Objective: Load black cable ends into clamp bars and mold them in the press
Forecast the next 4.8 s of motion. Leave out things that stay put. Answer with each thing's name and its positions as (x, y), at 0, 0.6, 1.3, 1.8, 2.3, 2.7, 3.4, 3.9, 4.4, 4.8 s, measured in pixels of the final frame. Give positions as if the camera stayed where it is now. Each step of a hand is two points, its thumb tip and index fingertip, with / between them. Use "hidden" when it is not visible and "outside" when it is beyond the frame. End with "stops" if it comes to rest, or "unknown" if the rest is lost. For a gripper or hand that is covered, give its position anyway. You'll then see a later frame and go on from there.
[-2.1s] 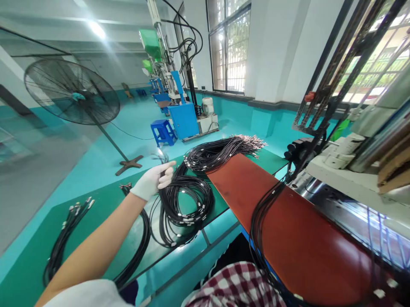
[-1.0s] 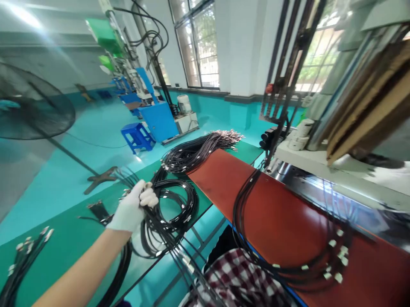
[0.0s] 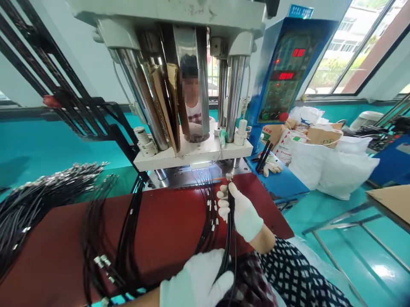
bundle of black cables with metal ends: (229, 252) (182, 294) (181, 275) (173, 282) (174, 279) (172, 275) (172, 273) (172, 274) (172, 282) (171, 272)
slotted metal clamp bar: (206, 185) (188, 192) (197, 197) (195, 194) (192, 196) (192, 196) (192, 197) (192, 197) (197, 194) (191, 195)
left hand: (232, 274)/(229, 265) (181, 199)/(177, 198) (199, 187)/(200, 204) (198, 190)/(194, 202) (194, 189)/(193, 201) (194, 189)/(194, 203) (193, 190)/(194, 204) (194, 190)/(195, 205) (198, 196)/(192, 205) (193, 191)/(193, 203)
right hand: (227, 181)/(224, 188) (207, 213)/(207, 221) (194, 220)/(198, 228) (193, 222)/(196, 226) (195, 217)/(196, 215) (193, 217)/(194, 224) (190, 218)/(194, 226) (193, 214)/(199, 228) (193, 217)/(196, 228) (199, 209)/(200, 208)

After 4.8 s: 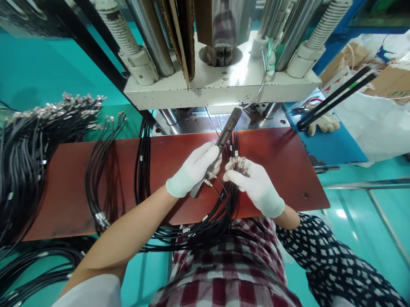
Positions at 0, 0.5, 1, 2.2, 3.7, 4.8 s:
slotted metal clamp bar: (217, 153) (217, 153) (223, 153) (220, 157) (222, 157) (223, 163)
left hand: (220, 147)/(218, 163) (221, 147)/(219, 163) (226, 155)/(218, 165) (224, 153)/(224, 165) (226, 157)/(220, 169) (226, 161)/(221, 172)
right hand: (226, 171)/(226, 169) (224, 172)/(225, 180) (219, 176)/(227, 189) (222, 170)/(228, 178) (226, 158)/(234, 180) (233, 158)/(236, 173)

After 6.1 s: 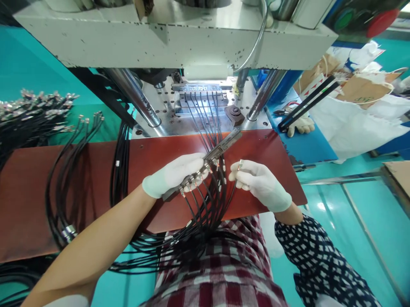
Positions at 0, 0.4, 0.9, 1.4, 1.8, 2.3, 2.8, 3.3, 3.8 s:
bundle of black cables with metal ends: (179, 251) (177, 252) (174, 252) (176, 254) (174, 256) (168, 255) (166, 255) (162, 254) (163, 253)
left hand: (205, 162)/(208, 171) (208, 165)/(205, 175) (211, 170)/(204, 177) (212, 170)/(202, 176) (212, 169)/(204, 176) (211, 167)/(201, 176) (210, 166)/(200, 175) stops
right hand: (235, 173)/(230, 170) (232, 165)/(227, 174) (221, 166)/(226, 173) (225, 169)/(224, 173) (227, 169)/(226, 171) (218, 171)/(220, 177) (204, 185)/(207, 185) (199, 188)/(203, 186) (194, 193)/(199, 191)

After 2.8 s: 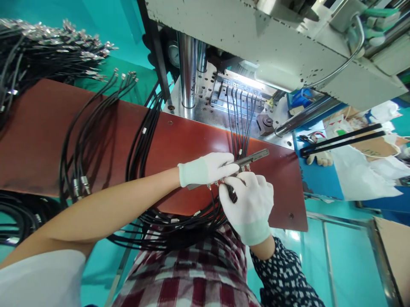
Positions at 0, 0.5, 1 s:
right hand: (225, 182)/(226, 183) (220, 183)/(223, 184) (214, 187)/(218, 186)

